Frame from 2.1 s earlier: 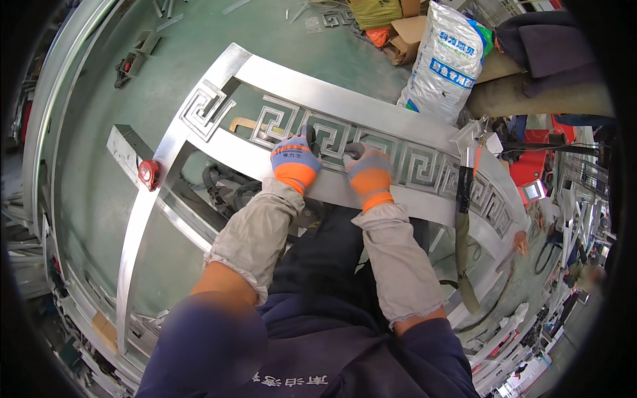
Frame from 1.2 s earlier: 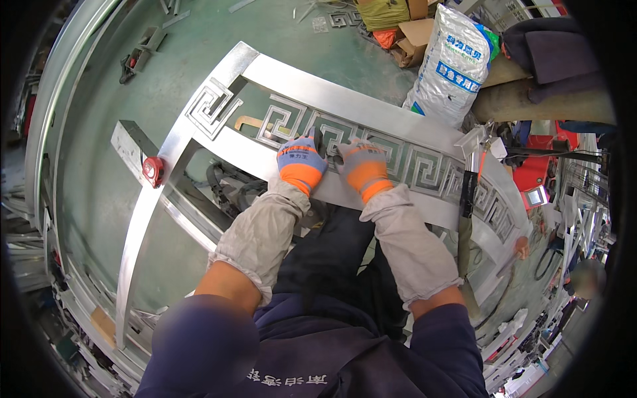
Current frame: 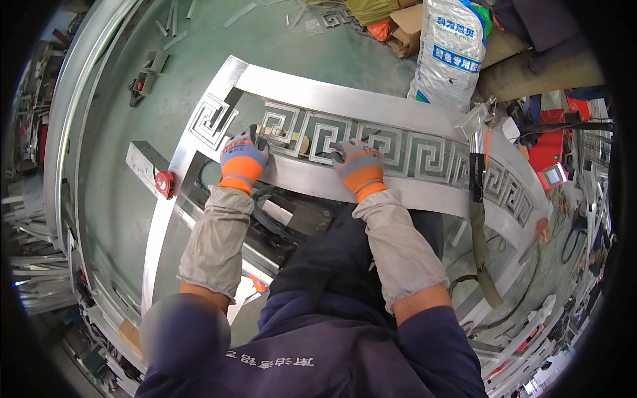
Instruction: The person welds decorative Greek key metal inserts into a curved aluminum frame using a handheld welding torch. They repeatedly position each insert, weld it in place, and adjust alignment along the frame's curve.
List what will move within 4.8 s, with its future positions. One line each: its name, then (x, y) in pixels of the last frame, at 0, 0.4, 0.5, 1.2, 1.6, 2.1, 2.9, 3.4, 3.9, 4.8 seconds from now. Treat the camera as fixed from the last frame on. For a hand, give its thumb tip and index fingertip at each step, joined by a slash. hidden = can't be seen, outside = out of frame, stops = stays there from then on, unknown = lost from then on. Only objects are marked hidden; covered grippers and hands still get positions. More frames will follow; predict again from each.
Greek key metal insert: (213, 121) (213, 121) (213, 121) (213, 121) (213, 121) (216, 118) (244, 109) (248, 110) (247, 112) (232, 120)
left hand: (264, 146)/(251, 140) (262, 143)/(257, 135) (262, 143)/(256, 136) (261, 143)/(255, 136) (241, 136)/(237, 125) (218, 132)/(209, 107) (249, 123)/(246, 112) (255, 121)/(250, 111) (257, 124)/(250, 112) (242, 128)/(236, 117)

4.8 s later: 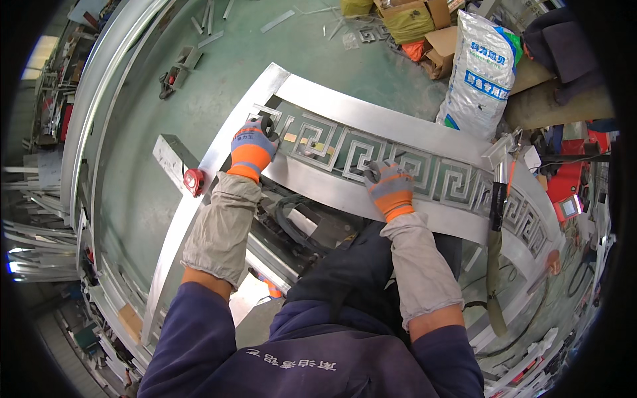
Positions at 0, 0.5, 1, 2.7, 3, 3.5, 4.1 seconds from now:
Greek key metal insert: (267, 127) (284, 122) (286, 123) (281, 121) (282, 123) (270, 117) (270, 116)
left hand: (276, 137)/(270, 124) (291, 134)/(285, 125) (294, 132)/(288, 124) (290, 132)/(280, 120) (293, 132)/(281, 120) (277, 129)/(269, 124) (275, 135)/(268, 122)

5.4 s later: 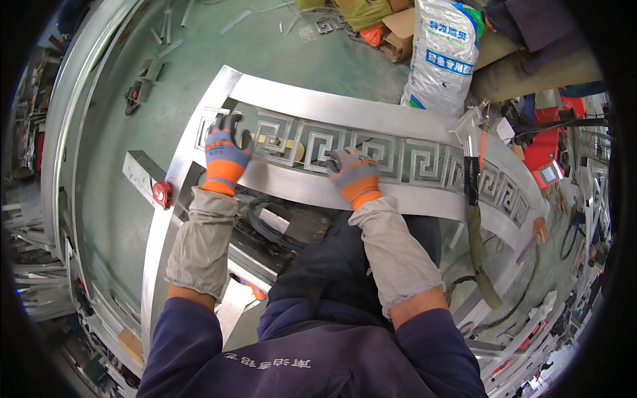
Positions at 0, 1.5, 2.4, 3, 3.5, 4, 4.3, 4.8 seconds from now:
Greek key metal insert: (274, 137) (271, 136) (255, 130) (252, 126) (252, 132) (258, 133) stops
left hand: (249, 138)/(239, 116) (266, 119)/(254, 125) (261, 123)/(247, 120) (261, 122)/(244, 117) (261, 126)/(243, 120) (265, 123)/(249, 119) (266, 124)/(250, 121) (265, 129)/(245, 117)
right hand: (333, 168)/(339, 160) (345, 154)/(358, 156) (340, 148)/(348, 153) (340, 153)/(342, 154) (339, 151)/(347, 155) (345, 148)/(350, 155) (347, 149)/(351, 155) (361, 174)/(360, 162)

